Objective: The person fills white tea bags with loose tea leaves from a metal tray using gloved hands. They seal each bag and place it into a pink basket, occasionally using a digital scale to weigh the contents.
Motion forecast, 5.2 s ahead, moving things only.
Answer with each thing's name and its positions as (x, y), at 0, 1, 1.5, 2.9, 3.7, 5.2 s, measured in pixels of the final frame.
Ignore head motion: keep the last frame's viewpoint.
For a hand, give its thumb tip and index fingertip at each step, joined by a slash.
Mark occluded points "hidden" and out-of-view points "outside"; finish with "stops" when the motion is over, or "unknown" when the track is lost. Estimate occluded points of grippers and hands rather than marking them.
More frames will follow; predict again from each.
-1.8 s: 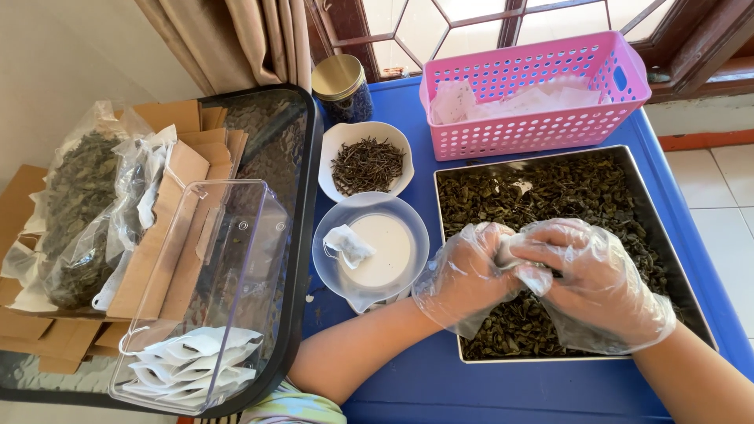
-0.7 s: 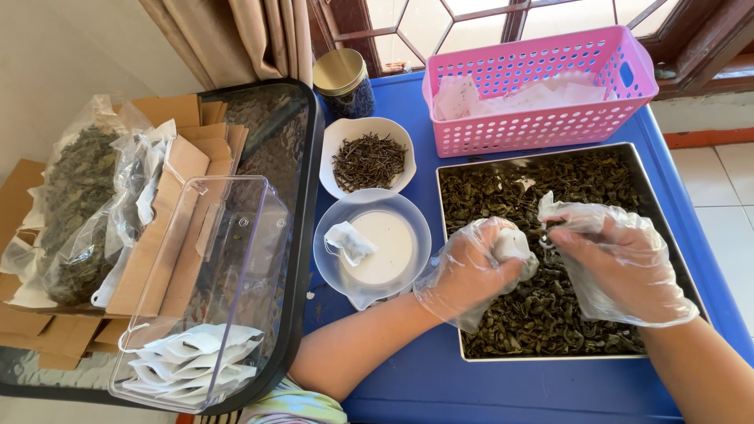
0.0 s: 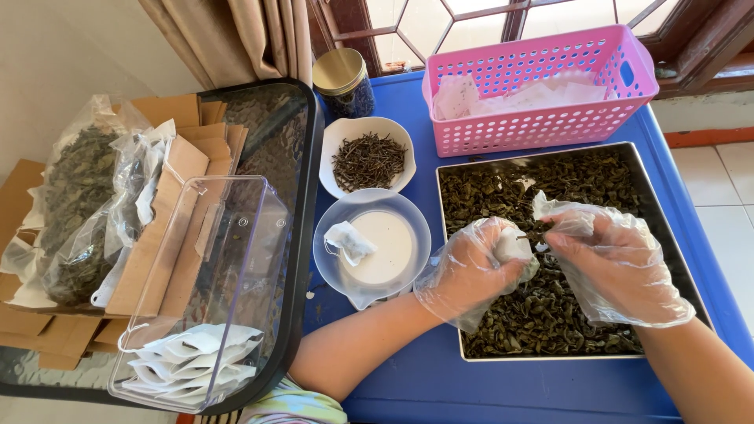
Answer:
left hand: (523, 258)/(505, 254) (524, 259)/(524, 219) (522, 251)/(513, 265) (531, 268)/(523, 244) (519, 260)/(524, 243) (510, 235)/(510, 238)
right hand: (552, 239)/(546, 219) (541, 241)/(533, 230) (551, 233)/(547, 221) (544, 254)/(526, 248) (546, 248)/(532, 244) (548, 244)/(544, 226)

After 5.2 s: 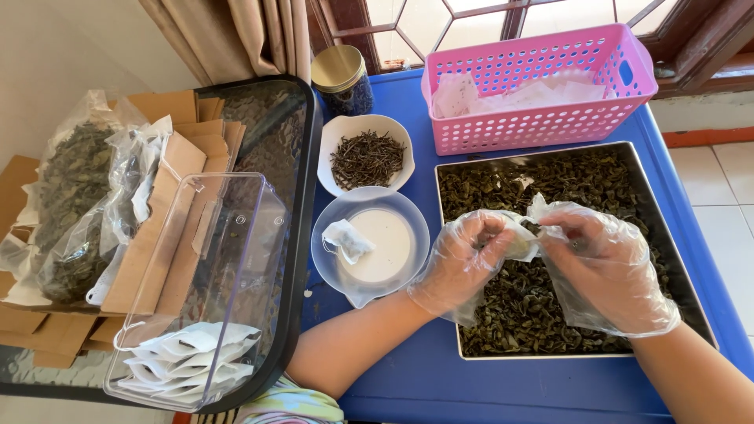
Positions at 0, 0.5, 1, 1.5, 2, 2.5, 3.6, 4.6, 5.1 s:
white tea bag: (518, 239) (514, 239) (514, 240) (516, 240) (520, 230) (522, 237) (420, 233) (392, 231) (392, 231)
left hand: (510, 234)/(510, 237) (509, 236)/(510, 233) (512, 238)/(513, 230) (515, 242)/(516, 233) (522, 248)/(519, 218) (516, 245)/(510, 232) (548, 364)/(558, 368) (551, 304)/(560, 295) (548, 294)/(562, 295)
right hand: (547, 243)/(543, 225) (524, 254)/(522, 231) (542, 257)/(521, 239) (525, 263)/(520, 253) (544, 238)/(540, 228) (548, 243)/(544, 236) (432, 229)/(430, 226) (473, 258)/(484, 256) (473, 258)/(487, 257)

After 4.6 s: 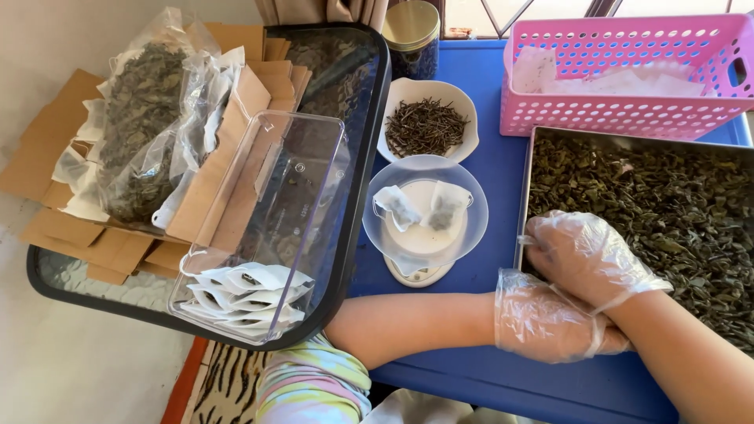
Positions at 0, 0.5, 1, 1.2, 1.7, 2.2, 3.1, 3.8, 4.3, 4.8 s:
white tea bag: (445, 207) (445, 207) (445, 207) (445, 207) (445, 207) (445, 207) (444, 212) (357, 164) (227, 243) hidden
left hand: (609, 305)/(621, 298) (611, 295)/(629, 299) (604, 323)/(622, 324) (600, 334)/(628, 336) (605, 336)/(623, 337) (590, 339)/(603, 328) outside (261, 356)/(94, 361) (253, 355)/(102, 354) (254, 358)/(93, 361)
right hand: (530, 246)/(541, 246) (531, 246)/(545, 248) (529, 246)/(545, 249) (531, 246)/(543, 246) (528, 246)/(544, 247) (523, 254)/(534, 256) (425, 229)/(468, 187) (347, 195)/(346, 188) (235, 234)/(236, 231) (231, 246)/(243, 244)

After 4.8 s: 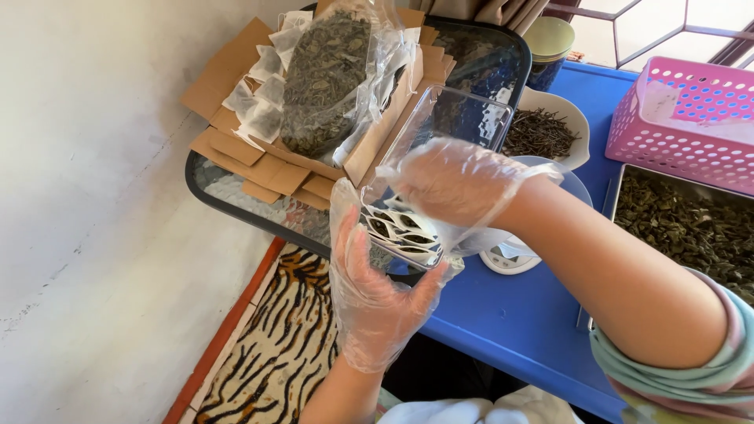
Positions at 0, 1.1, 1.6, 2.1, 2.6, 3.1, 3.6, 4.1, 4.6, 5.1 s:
white tea bag with string: (501, 196) (501, 196) (500, 192) (530, 144) (410, 166) (444, 208) hidden hidden hidden hidden
left hand: (444, 264)/(361, 228) (440, 224)/(454, 160) (462, 306)/(397, 239) (387, 265)/(410, 239) (426, 276)/(408, 241) (485, 191)/(456, 194) (495, 245)/(418, 239) (437, 289)/(433, 240) (454, 298)/(432, 238) (458, 321)/(460, 181)
right hand: (400, 185)/(401, 187) (543, 199)/(475, 157) (495, 194)/(506, 160) (530, 144)/(539, 149) (424, 169)/(409, 158) (455, 208)/(416, 186) (453, 135)/(457, 113) (471, 126)/(469, 117) (500, 137)/(496, 116) (690, 328)/(654, 307)

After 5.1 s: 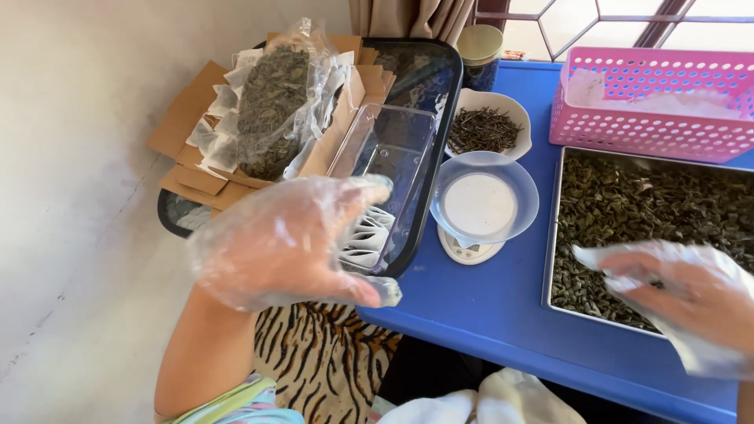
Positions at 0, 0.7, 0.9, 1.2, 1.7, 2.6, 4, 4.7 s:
left hand: (382, 301)/(381, 179) (376, 195)/(415, 224) (372, 215)/(388, 239) (441, 252)/(368, 221) (611, 330)/(585, 323) (606, 318)/(604, 310) (586, 320)/(604, 310) (605, 309)/(594, 306)
right hand: (627, 286)/(592, 272) (681, 332)/(672, 321) (704, 344)/(693, 332) (713, 342)/(707, 334) (686, 334)/(681, 321) (708, 220)/(669, 181) (595, 66)/(613, 53) (671, 66)/(663, 91)

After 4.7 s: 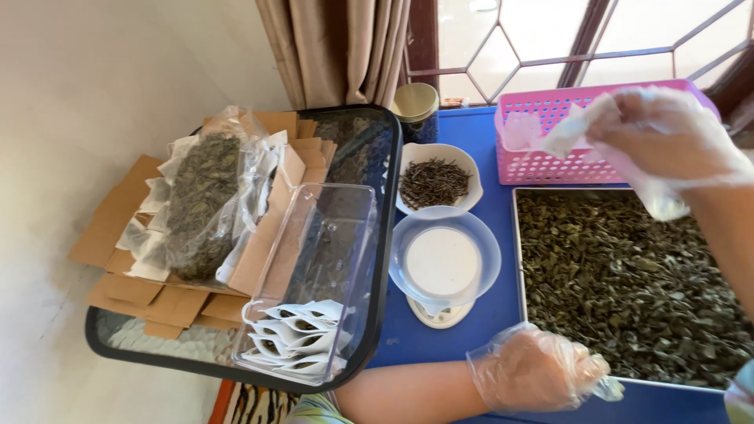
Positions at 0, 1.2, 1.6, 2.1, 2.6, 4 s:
empty white tea bag: (568, 132) (603, 235) (619, 223) (603, 215) (610, 214) (601, 226)
left hand: (595, 374)/(584, 372) (605, 235)/(594, 239) (617, 239)/(613, 242) (615, 239)/(602, 246) (612, 236)/(609, 229) (611, 241)/(601, 240)
right hand: (594, 119)/(593, 140) (623, 237)/(615, 226) (640, 228)/(638, 232) (630, 234)/(635, 247) (627, 242)/(623, 239) (614, 258)/(619, 251)

